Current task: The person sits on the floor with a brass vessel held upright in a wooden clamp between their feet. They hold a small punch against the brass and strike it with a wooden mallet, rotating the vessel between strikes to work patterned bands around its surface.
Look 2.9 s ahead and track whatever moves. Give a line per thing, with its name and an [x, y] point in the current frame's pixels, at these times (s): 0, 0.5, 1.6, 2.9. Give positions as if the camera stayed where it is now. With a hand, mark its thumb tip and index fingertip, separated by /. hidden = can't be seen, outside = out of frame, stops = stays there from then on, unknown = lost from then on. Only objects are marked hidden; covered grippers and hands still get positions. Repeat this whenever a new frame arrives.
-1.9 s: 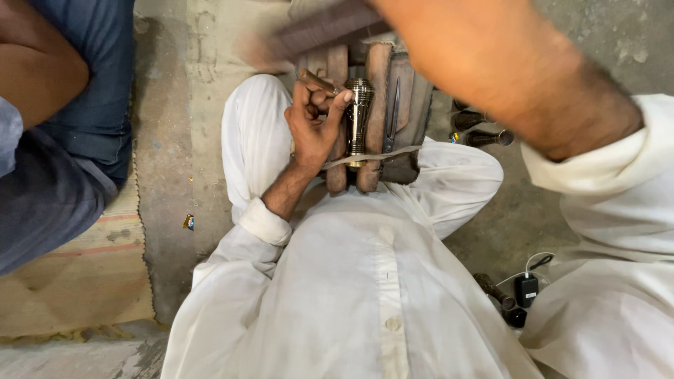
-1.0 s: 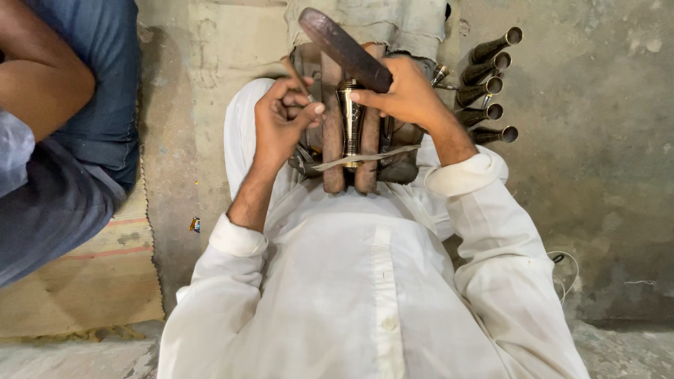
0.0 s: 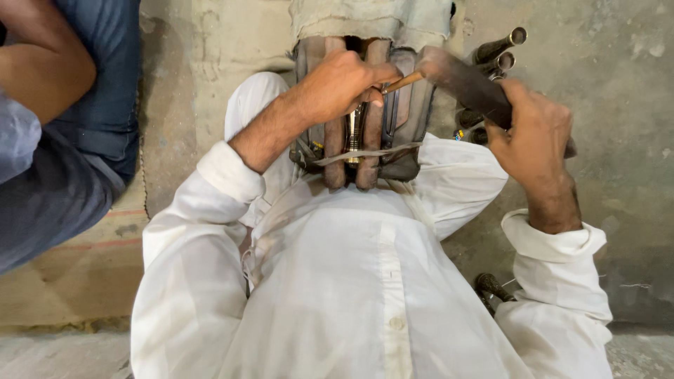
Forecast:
dark wooden mallet stick: [495, 101] [493, 115] outside [454, 57]
small wooden-handled punch: [396, 85] [390, 88] [354, 64] [309, 58]
left hand: [387, 101]/[394, 76] [380, 107]/[389, 82] [372, 84]/[360, 65] [330, 74]/[319, 52]
right hand: [490, 113]/[497, 91] [489, 128]/[494, 102] [500, 24]/outside [425, 84]/[446, 55]

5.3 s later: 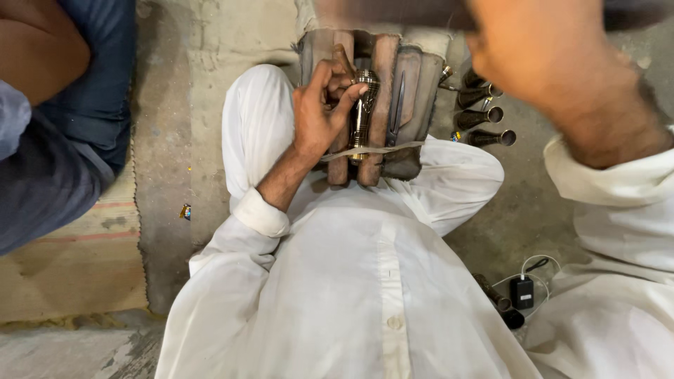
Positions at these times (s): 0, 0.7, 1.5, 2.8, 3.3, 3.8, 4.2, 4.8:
dark wooden mallet stick: [490, 11] [505, 21] [517, 62] [413, 18] [422, 18] [495, 24] [510, 36] [511, 66]
small wooden-handled punch: [348, 67] [365, 68] [381, 83] [337, 81] [337, 87] [354, 78] [357, 69] [386, 84]
left hand: [362, 85]/[346, 73] [369, 92]/[361, 68] [379, 102]/[376, 78] [357, 90]/[339, 86] [355, 97]/[340, 90] [365, 95]/[351, 80] [364, 95]/[353, 66] [378, 105]/[382, 80]
right hand: [472, 37]/[467, 7] [494, 55]/[488, 24] [514, 76]/[520, 54] [444, 11]/outside [429, 17]/[408, 5] [498, 43]/[476, 19] [495, 48]/[483, 23] [495, 92]/[501, 60]

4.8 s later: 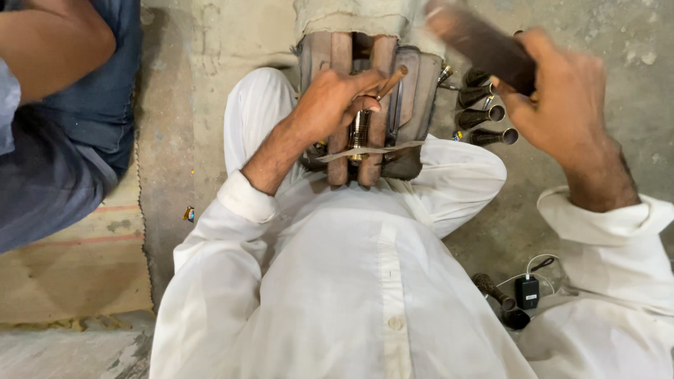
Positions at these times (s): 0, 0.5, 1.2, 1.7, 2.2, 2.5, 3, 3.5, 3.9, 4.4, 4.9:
dark wooden mallet stick: [514, 65] [504, 117] [450, 20] [445, 41] [439, 146] [414, 175] [428, 161] [437, 154] [446, 157] [477, 148] [458, 116]
small wooden-handled punch: [388, 85] [361, 64] [339, 80] [322, 81] [387, 123] [351, 101] [356, 74] [390, 114] [392, 120] [387, 108] [350, 89]
left hand: [380, 107]/[384, 81] [365, 94]/[365, 69] [361, 96]/[344, 81] [343, 94]/[332, 79] [392, 142]/[386, 125] [364, 121]/[362, 100] [350, 106]/[354, 82] [369, 126]/[384, 105] [370, 130]/[388, 110] [375, 122]/[384, 100] [360, 111]/[348, 90]
right hand: [498, 91]/[504, 59] [493, 129]/[495, 100] [450, 14]/[433, 5] [434, 69]/[447, 29] [423, 134]/[418, 136] [393, 148]/[393, 147] [414, 154]/[411, 144] [416, 164]/[431, 157] [438, 164]/[457, 148] [455, 159]/[476, 142] [447, 125]/[463, 99]

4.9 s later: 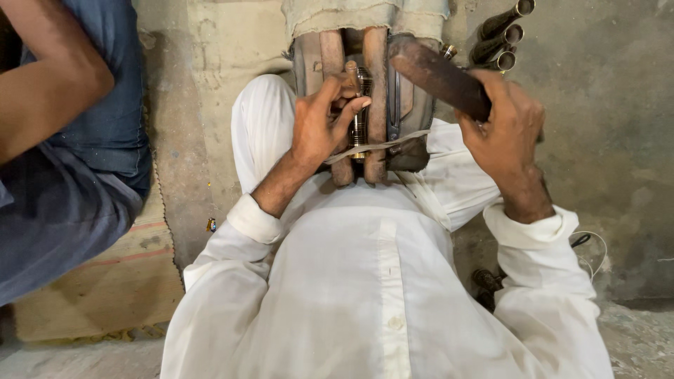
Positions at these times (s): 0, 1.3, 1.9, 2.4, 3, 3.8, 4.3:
dark wooden mallet stick: [469, 93] [490, 103] [466, 140] [367, 61] [432, 68] [492, 116] [507, 90]
small wooden-handled punch: [354, 80] [405, 97] [406, 98] [303, 88] [366, 72] [406, 95] [387, 85]
left hand: [366, 101]/[353, 81] [388, 116]/[400, 93] [389, 117]/[399, 95] [319, 111]/[314, 89] [366, 102]/[367, 68] [390, 113]/[395, 92] [384, 106]/[378, 86]
right hand: [459, 103]/[472, 74] [477, 123]/[493, 102] [456, 150]/[471, 132] [358, 87]/[376, 68] [410, 93]/[409, 70] [488, 128]/[500, 100] [496, 103]/[507, 68]

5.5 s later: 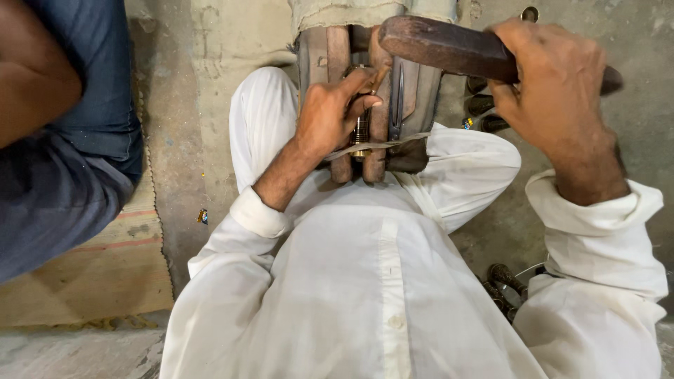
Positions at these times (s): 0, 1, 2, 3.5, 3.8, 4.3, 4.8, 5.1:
dark wooden mallet stick: [497, 58] [492, 107] [492, 90] [494, 65] [509, 62] [497, 95] [363, 73] [367, 77]
small wooden-handled punch: [377, 80] [404, 79] [397, 77] [381, 88] [381, 83] [391, 73] [299, 89] [315, 94]
left hand: [379, 97]/[372, 73] [397, 106]/[398, 77] [382, 98]/[385, 74] [378, 101]/[370, 86] [378, 100]/[372, 81] [383, 93]/[383, 70] [315, 108]/[308, 89] [329, 108]/[322, 88]
right hand: [495, 71]/[493, 44] [480, 126]/[498, 110] [480, 100]/[496, 79] [490, 78]/[502, 52] [506, 79]/[516, 56] [481, 105]/[492, 78] [350, 92]/[367, 66] [344, 93]/[368, 68]

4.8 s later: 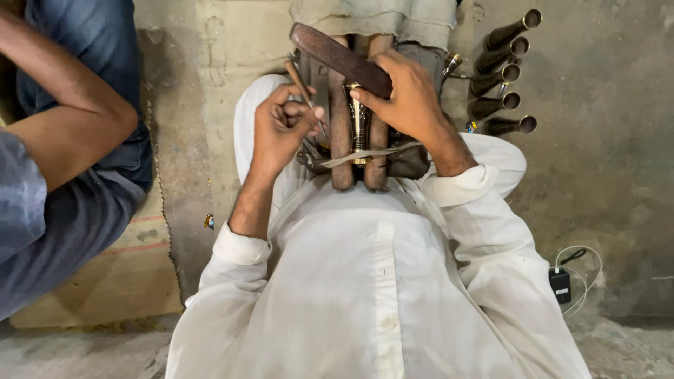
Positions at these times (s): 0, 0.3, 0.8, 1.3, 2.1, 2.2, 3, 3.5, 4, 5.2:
dark wooden mallet stick: [369, 76] [372, 80] [470, 91] [514, 102] [507, 20] [516, 18] [471, 7] [447, 20] [551, 20] [530, 0]
small wooden-handled punch: [304, 93] [321, 97] [400, 80] [400, 90] [383, 65] [380, 68] [359, 73] [357, 82] [351, 66] [369, 59]
left hand: [320, 111]/[313, 93] [335, 111]/[328, 92] [393, 105]/[395, 77] [392, 105]/[390, 88] [389, 89]/[379, 68] [385, 88]/[376, 65] [373, 91]/[357, 80] [375, 91]/[359, 89] [373, 73]/[359, 64] [377, 81]/[370, 58]
right hand: [355, 95]/[372, 68] [350, 96]/[373, 70] [450, 115]/[456, 91] [512, 107]/[522, 83] [500, 40]/[484, 4] [499, 36]/outside [468, 10]/outside [475, 16]/outside [519, 44]/[507, 18] [512, 26]/outside

